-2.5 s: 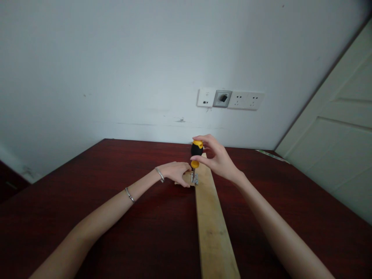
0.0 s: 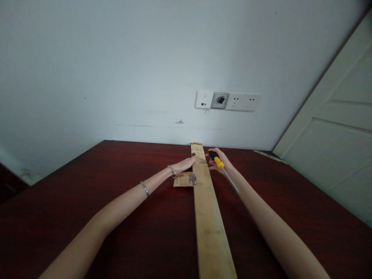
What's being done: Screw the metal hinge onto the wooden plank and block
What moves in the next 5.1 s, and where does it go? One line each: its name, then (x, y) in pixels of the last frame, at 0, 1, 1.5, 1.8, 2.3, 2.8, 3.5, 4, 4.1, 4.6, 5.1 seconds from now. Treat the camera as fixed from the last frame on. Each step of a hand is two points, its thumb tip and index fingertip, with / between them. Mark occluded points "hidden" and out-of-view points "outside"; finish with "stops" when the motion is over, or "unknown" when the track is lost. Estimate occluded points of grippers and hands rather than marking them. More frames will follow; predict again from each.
yellow and black screwdriver: (220, 164) (232, 155) (234, 155) (232, 147) (215, 134) (206, 137) (203, 138) (201, 139) (201, 139) (200, 140) (197, 141)
wooden plank with hinged block: (207, 208) (205, 196) (203, 193) (202, 194) stops
left hand: (199, 160)/(203, 165) (196, 151)/(199, 148) (195, 146)/(197, 145) (195, 147)/(196, 146) (195, 149)/(196, 148) (194, 151)/(194, 150) stops
right hand: (211, 150)/(209, 154) (222, 135)/(216, 139) (223, 133)/(217, 138) (235, 121)/(228, 124) (216, 130)/(217, 116) (205, 132)/(206, 124) (202, 134)/(203, 125) (200, 136)/(200, 126) (201, 136)/(200, 126) (200, 139)/(198, 127) (202, 139)/(196, 123)

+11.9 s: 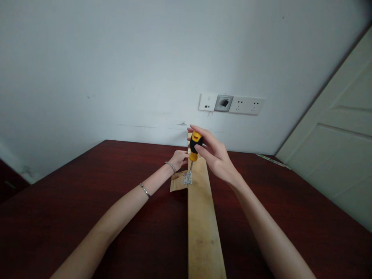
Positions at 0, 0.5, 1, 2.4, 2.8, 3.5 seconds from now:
right hand: (195, 147)/(189, 129) (197, 153)/(188, 129) (191, 150)/(193, 133) (196, 153)/(203, 130) (197, 152)/(203, 129) (201, 148)/(205, 124)

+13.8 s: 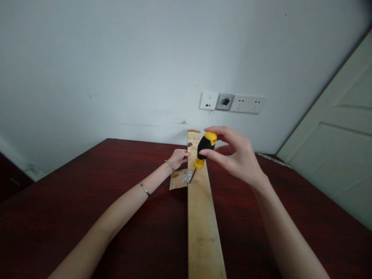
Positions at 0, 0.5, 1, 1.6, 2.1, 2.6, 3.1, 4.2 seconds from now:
yellow and black screwdriver: (202, 154) (222, 158) (222, 174) stops
right hand: (203, 153)/(203, 133) (219, 140)/(218, 140) (216, 160)/(215, 161) (214, 164)/(215, 163) (211, 159)/(217, 152) (194, 175)/(201, 152) (191, 177)/(199, 151) (191, 227)/(201, 209)

